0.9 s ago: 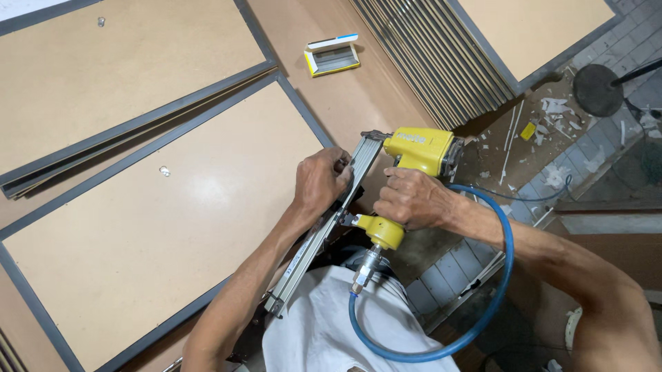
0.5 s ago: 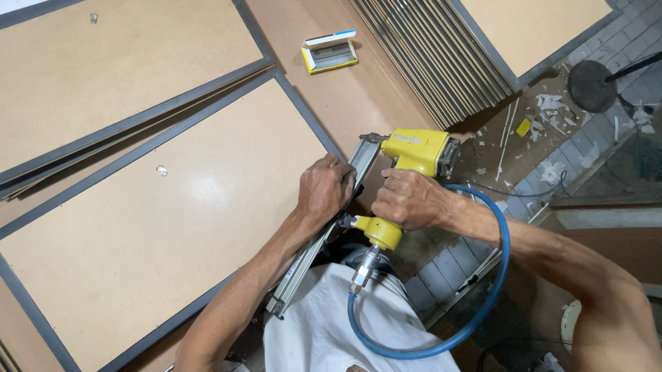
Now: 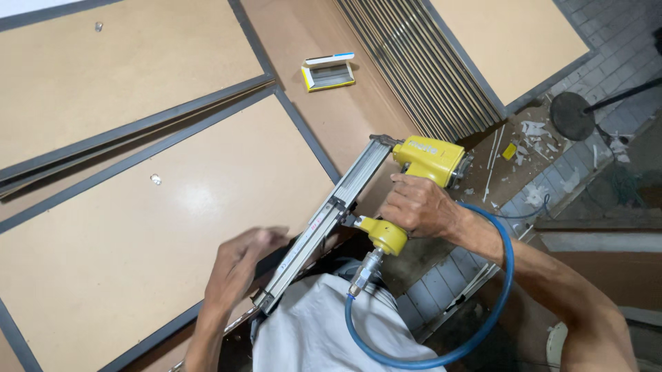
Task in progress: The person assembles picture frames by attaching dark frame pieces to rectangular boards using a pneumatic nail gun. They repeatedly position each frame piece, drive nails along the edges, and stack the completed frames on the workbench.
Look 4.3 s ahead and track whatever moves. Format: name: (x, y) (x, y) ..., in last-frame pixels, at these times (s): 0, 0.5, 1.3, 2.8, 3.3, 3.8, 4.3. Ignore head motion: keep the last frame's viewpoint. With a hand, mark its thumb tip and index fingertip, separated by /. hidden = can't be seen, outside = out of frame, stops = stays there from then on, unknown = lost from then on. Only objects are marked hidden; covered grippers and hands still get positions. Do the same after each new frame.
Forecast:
yellow pneumatic nail gun with blue hose: (403, 191) (358, 160) (349, 162) (392, 117) (399, 141) (382, 150) (386, 152)
dark-edged picture frame with tan backing and gold calligraphy: (160, 232) (160, 232) (160, 232) (196, 240) (142, 248) (103, 97) (96, 40)
left hand: (266, 231)/(283, 236) (216, 180)/(244, 165) (301, 242)/(275, 223) (267, 272)/(255, 260) (220, 277)/(213, 267) (43, 79)/(16, 37) (7, 4)/outside
right hand: (387, 216)/(389, 211) (354, 190)/(366, 183) (374, 167)/(374, 158) (398, 134)/(400, 125) (402, 147)/(404, 145) (376, 153)/(383, 147) (384, 144)/(390, 141)

